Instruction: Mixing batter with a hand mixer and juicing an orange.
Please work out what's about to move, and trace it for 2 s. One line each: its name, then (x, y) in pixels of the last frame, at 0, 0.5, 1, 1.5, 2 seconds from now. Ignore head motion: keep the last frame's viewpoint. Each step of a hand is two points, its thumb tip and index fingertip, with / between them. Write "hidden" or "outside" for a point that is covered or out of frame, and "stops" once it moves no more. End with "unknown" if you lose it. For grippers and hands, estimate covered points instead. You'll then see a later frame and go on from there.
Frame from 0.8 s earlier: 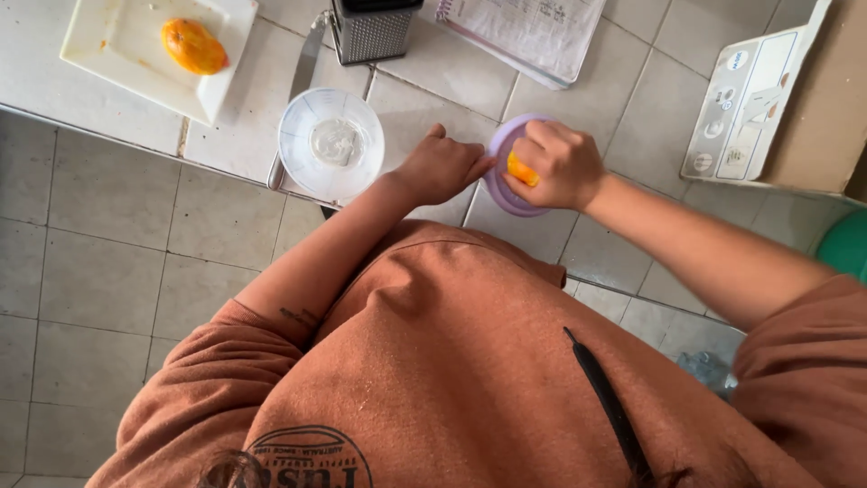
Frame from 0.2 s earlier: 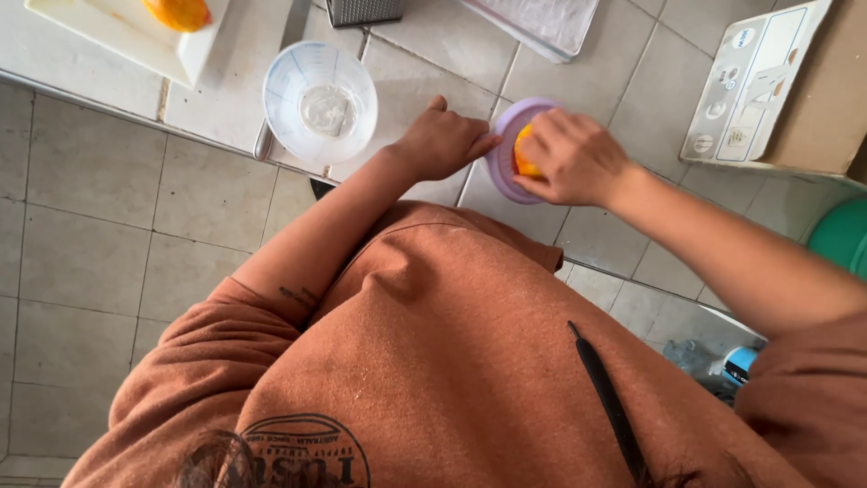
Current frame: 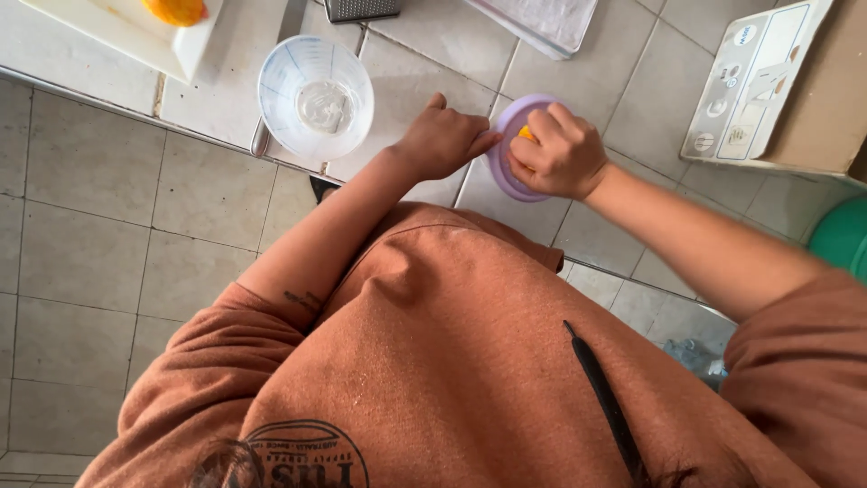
right hand: (509, 153)/(529, 154) (555, 136)/(543, 108) (546, 165)/(537, 124) (516, 124)/(527, 133) (515, 167)/(524, 166)

